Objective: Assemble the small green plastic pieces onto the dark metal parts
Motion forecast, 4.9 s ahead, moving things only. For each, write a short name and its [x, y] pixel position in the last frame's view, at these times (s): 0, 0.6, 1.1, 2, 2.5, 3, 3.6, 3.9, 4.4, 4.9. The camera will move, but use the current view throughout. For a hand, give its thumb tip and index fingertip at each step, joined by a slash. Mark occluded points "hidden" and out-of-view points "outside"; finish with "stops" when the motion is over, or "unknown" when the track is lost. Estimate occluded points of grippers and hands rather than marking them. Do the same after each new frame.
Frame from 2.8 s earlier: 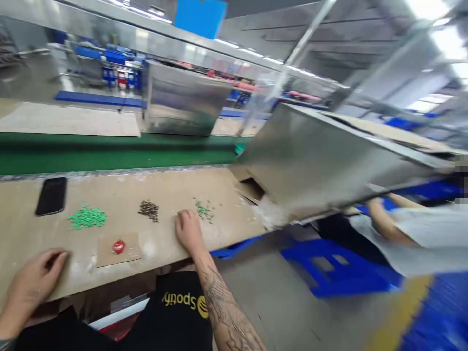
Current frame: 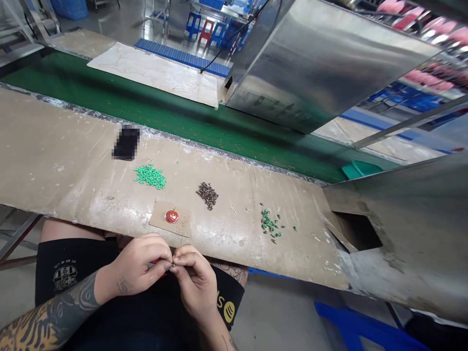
small dark metal part: [173, 264] [174, 268] [197, 254] [178, 222] [176, 222] [175, 222] [183, 219] [186, 240] [177, 265] [175, 267]
small green plastic piece: hidden hidden hidden [133, 192] [121, 195] [127, 198] [135, 214] [154, 245] [173, 264] [172, 266]
left hand: [169, 259]/[169, 270] [171, 264]/[173, 271] [137, 192]/[140, 191] [133, 191]/[131, 191] [122, 196]/[122, 193] [128, 197]/[127, 195] [136, 217]/[135, 213] [154, 244]/[155, 245] [174, 264]/[174, 266] [174, 266]/[173, 269]
right hand: [173, 264]/[174, 266] [174, 268]/[174, 268] [198, 254]/[198, 258] [184, 221]/[178, 223] [182, 220]/[175, 222] [181, 219]/[176, 223] [188, 218]/[184, 221] [187, 241]/[189, 242] [180, 268]/[182, 269] [174, 267]/[176, 270]

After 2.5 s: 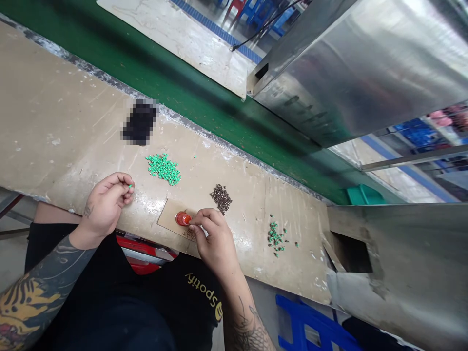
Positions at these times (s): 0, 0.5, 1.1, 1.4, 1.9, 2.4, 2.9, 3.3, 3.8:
small dark metal part: [189, 224] [188, 224] [193, 219] [207, 254] [204, 292] [199, 292] [187, 288] hidden hidden
small green plastic piece: [131, 187] [138, 193] [146, 213] [171, 258] [197, 288] [196, 290] hidden hidden hidden
left hand: [132, 189]/[131, 185] [139, 192]/[137, 188] [148, 217]/[146, 212] [173, 258]/[171, 257] [200, 290]/[197, 290] [200, 292]/[194, 291] [195, 284]/[181, 289] [149, 195]/[146, 190] [145, 194]/[144, 192]
right hand: [196, 223]/[188, 224] [195, 222]/[189, 225] [199, 220]/[195, 223] [210, 256]/[209, 256] [209, 298]/[208, 296] [199, 292]/[201, 297] [187, 282]/[189, 296] [248, 238]/[245, 235] [224, 212]/[216, 211]

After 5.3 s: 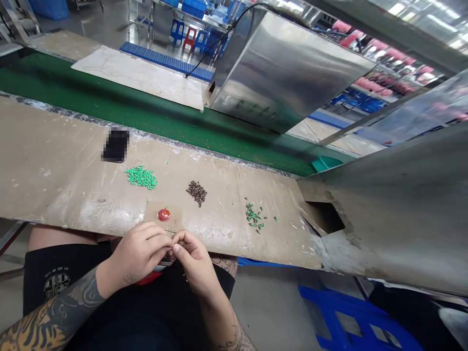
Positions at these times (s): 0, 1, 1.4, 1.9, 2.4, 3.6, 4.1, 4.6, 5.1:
small dark metal part: [173, 245] [172, 256] [170, 254] [173, 252] [182, 236] [186, 215] [174, 218] [170, 219] [167, 219]
small green plastic piece: hidden hidden hidden hidden hidden hidden hidden [129, 193] [134, 210]
left hand: [169, 245]/[172, 251] [172, 251]/[169, 260] [170, 249]/[167, 258] [172, 252]/[169, 259] [130, 185]/[134, 185] [119, 185]/[110, 196] [137, 194]/[135, 194] [127, 194]/[129, 194] [134, 209]/[133, 209]
right hand: [172, 244]/[172, 248] [176, 256]/[171, 258] [171, 256]/[170, 255] [178, 252]/[174, 256] [185, 237]/[182, 239] [187, 216]/[186, 218] [179, 218]/[177, 220] [175, 217]/[169, 219] [174, 216]/[169, 220]

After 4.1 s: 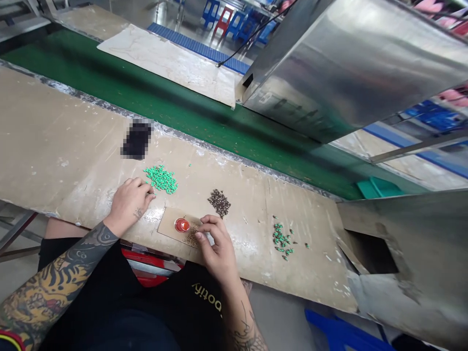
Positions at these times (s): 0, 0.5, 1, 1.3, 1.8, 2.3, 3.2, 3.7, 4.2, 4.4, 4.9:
small dark metal part: [195, 231] [189, 230] [186, 231] [189, 247] [184, 273] [186, 282] [182, 290] [181, 294] hidden hidden hidden
small green plastic piece: hidden [147, 195] [152, 217] [164, 239] [179, 269] [182, 280] [180, 289] [180, 293] hidden hidden hidden
left hand: [154, 195]/[151, 195] [145, 197]/[146, 196] [151, 216]/[150, 215] [165, 238]/[163, 237] [180, 269]/[177, 267] [185, 280]/[181, 276] [183, 283]/[179, 294] [183, 285]/[178, 296] [161, 226]/[161, 224] [145, 207]/[144, 203] [147, 212]/[150, 211]
right hand: [200, 232]/[197, 234] [195, 229]/[188, 231] [194, 228]/[188, 232] [192, 246]/[190, 250] [187, 274]/[185, 281] [187, 278]/[185, 288] [183, 285]/[185, 299] [184, 286]/[186, 303] [232, 247]/[229, 245] [246, 236]/[240, 228] [226, 221]/[219, 221]

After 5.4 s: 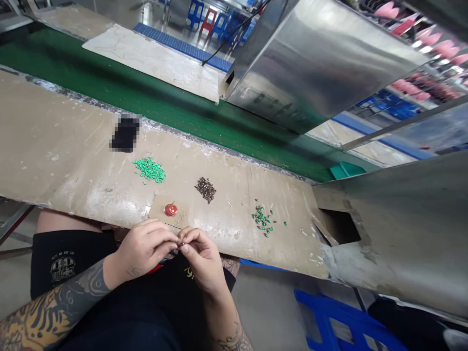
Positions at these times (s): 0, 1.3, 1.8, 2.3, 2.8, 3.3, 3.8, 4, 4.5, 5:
small dark metal part: [180, 244] [176, 247] [174, 245] [172, 244] [171, 241] [172, 246] [186, 226] [182, 218] [179, 214] [178, 214]
left hand: [174, 243]/[177, 244] [173, 246]/[175, 250] [172, 242]/[172, 249] [169, 239]/[168, 249] [167, 236]/[166, 246] [168, 241]/[168, 248] [144, 184]/[145, 184] [145, 186]/[146, 186] stops
right hand: [182, 245]/[185, 245] [175, 248]/[178, 246] [176, 245]/[174, 246] [177, 241]/[173, 246] [175, 239]/[172, 243] [177, 241]/[173, 245] [190, 226]/[184, 227] [188, 217]/[181, 219] [185, 212]/[180, 214] [184, 213]/[177, 214]

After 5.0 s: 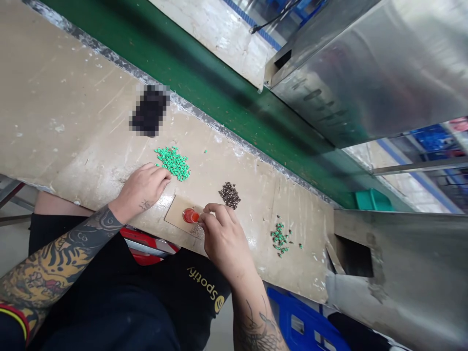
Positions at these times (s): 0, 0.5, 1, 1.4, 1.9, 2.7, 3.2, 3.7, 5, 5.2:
small dark metal part: [199, 221] [198, 219] [203, 231] [213, 257] [207, 302] [200, 304] [196, 295] hidden hidden hidden
small green plastic piece: hidden hidden hidden [188, 252] [203, 298] [197, 302] [193, 292] hidden hidden hidden
left hand: [169, 180]/[169, 182] [169, 181]/[171, 183] [166, 181]/[169, 184] [184, 250]/[186, 257] [199, 295]/[204, 308] [196, 299]/[194, 311] [189, 283]/[178, 306] [158, 200]/[152, 192] [198, 254]/[208, 257] [205, 266]/[211, 269]
right hand: [207, 221]/[198, 221] [206, 221]/[197, 221] [211, 230]/[203, 232] [218, 256]/[213, 261] [215, 300]/[211, 314] [212, 299]/[198, 315] [204, 292]/[194, 305] [263, 240]/[258, 233] [218, 259]/[214, 245] [214, 272]/[214, 257]

